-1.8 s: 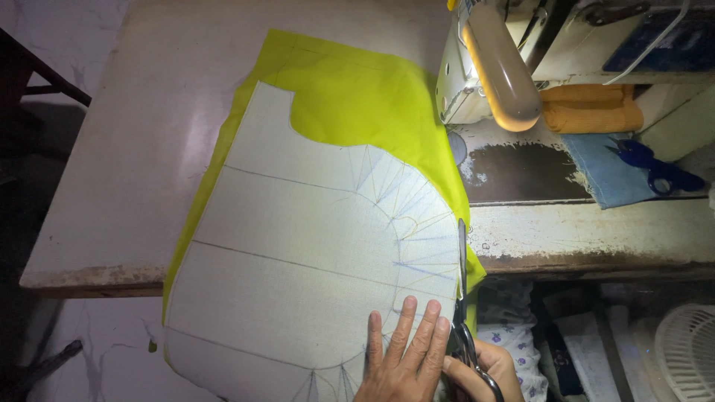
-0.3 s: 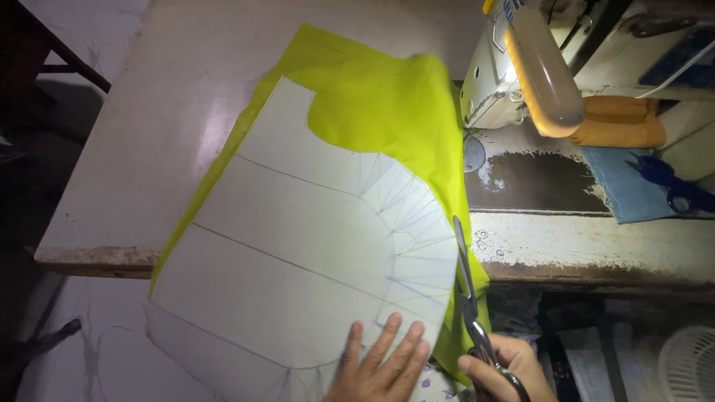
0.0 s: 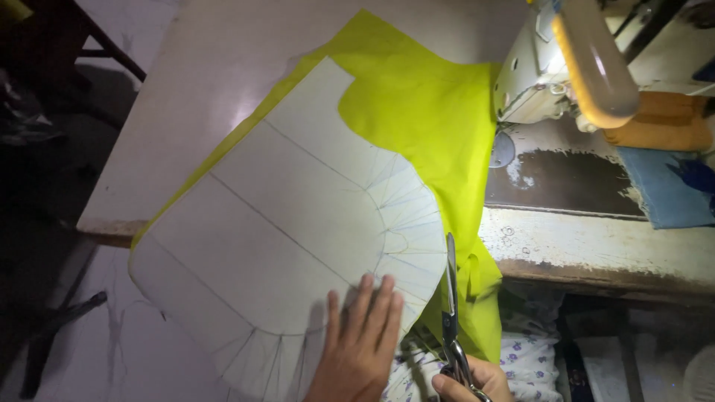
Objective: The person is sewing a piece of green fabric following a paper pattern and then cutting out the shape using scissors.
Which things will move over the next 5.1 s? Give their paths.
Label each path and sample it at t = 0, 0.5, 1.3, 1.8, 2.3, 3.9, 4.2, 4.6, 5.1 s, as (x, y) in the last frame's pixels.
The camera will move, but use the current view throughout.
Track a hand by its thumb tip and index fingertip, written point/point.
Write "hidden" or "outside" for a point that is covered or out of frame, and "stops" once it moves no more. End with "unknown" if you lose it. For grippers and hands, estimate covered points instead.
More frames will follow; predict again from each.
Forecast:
green fabric with attached white pattern: (318, 212) (318, 217) (319, 219) (322, 219) (321, 221) (331, 218) (337, 219) stops
large metal tailor scissors: (451, 331) (451, 333) (455, 328) (455, 319) (455, 307) (457, 351) (454, 345) stops
left hand: (385, 344)/(403, 296) (406, 324)/(435, 280) (409, 330)/(437, 288) (418, 341)/(437, 292) (424, 344)/(436, 296) (436, 328)/(451, 287) (439, 333)/(456, 288) (442, 337)/(460, 290) (447, 339)/(461, 292)
right hand: (432, 377)/(455, 389) (433, 379)/(449, 390) (437, 374)/(456, 386) (436, 367)/(456, 382) (438, 352)/(458, 369) outside (430, 392)/(434, 399) (423, 386)/(435, 396) (424, 383)/(422, 382)

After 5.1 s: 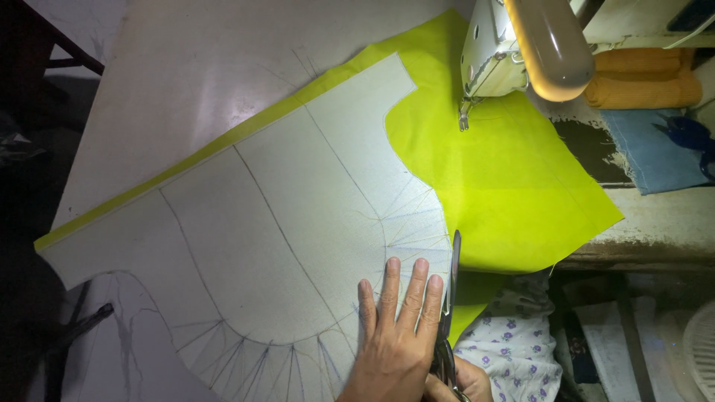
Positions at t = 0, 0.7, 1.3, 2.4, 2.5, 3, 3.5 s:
large metal tailor scissors: (446, 325) (458, 311) (454, 308) (452, 298) (452, 294) (452, 292) (458, 278)
right hand: (416, 370)/(414, 370) (445, 360)/(463, 374) (440, 359)/(458, 368) (435, 347)/(451, 359) (434, 344)/(452, 355) (433, 340)/(457, 355) (453, 330)/(472, 352)

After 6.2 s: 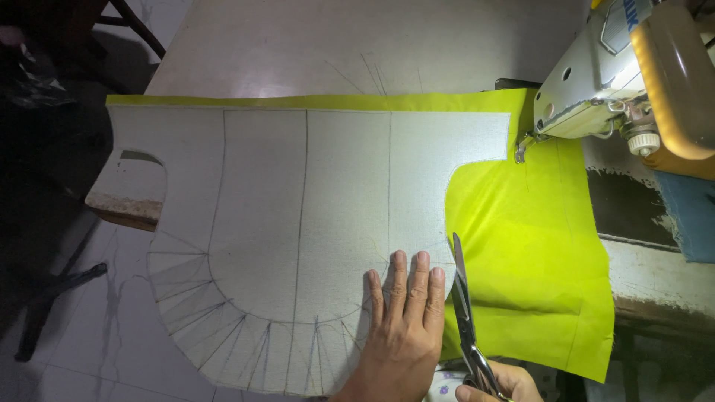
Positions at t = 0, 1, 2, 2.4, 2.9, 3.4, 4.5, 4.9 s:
large metal tailor scissors: (467, 333) (463, 329) (450, 315) (450, 315) (451, 315) (450, 313) (457, 308) (455, 306)
right hand: (453, 391)/(488, 394) (451, 384)/(466, 393) (429, 366)/(436, 371) (424, 360)/(441, 372) (424, 361)/(436, 370) (421, 347)/(429, 351) (449, 367)/(465, 372) (442, 358)/(461, 370)

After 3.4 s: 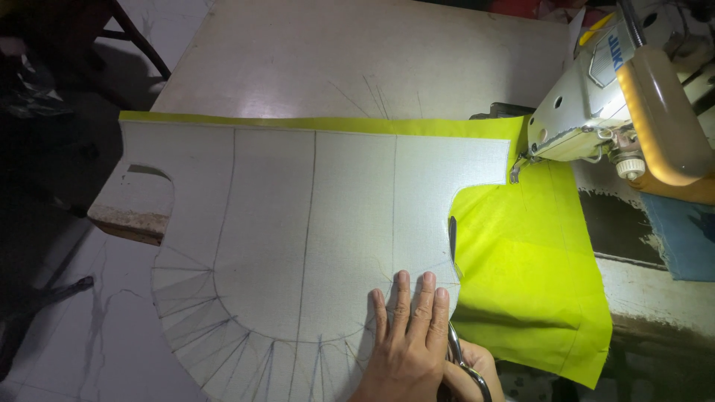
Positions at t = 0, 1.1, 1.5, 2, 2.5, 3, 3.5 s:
right hand: (424, 358)/(432, 363) (452, 378)/(468, 384) (444, 370)/(464, 381) (427, 363)/(436, 371) (425, 364)/(437, 372) (435, 368)/(444, 369) (436, 363)/(446, 372)

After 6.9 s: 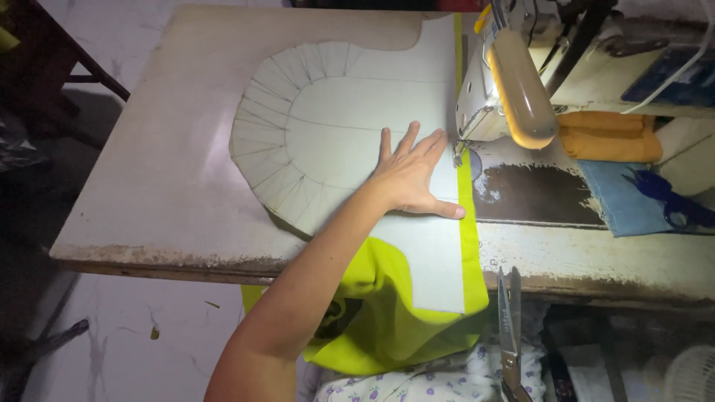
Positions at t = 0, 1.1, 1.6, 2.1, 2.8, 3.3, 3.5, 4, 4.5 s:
green fabric with attached white pattern: (369, 179) (383, 210) stops
left hand: (468, 216)/(447, 139) (441, 349)/(426, 308) (454, 366)/(460, 344) (454, 365)/(455, 347) (454, 365)/(452, 340) (452, 365)/(455, 344) stops

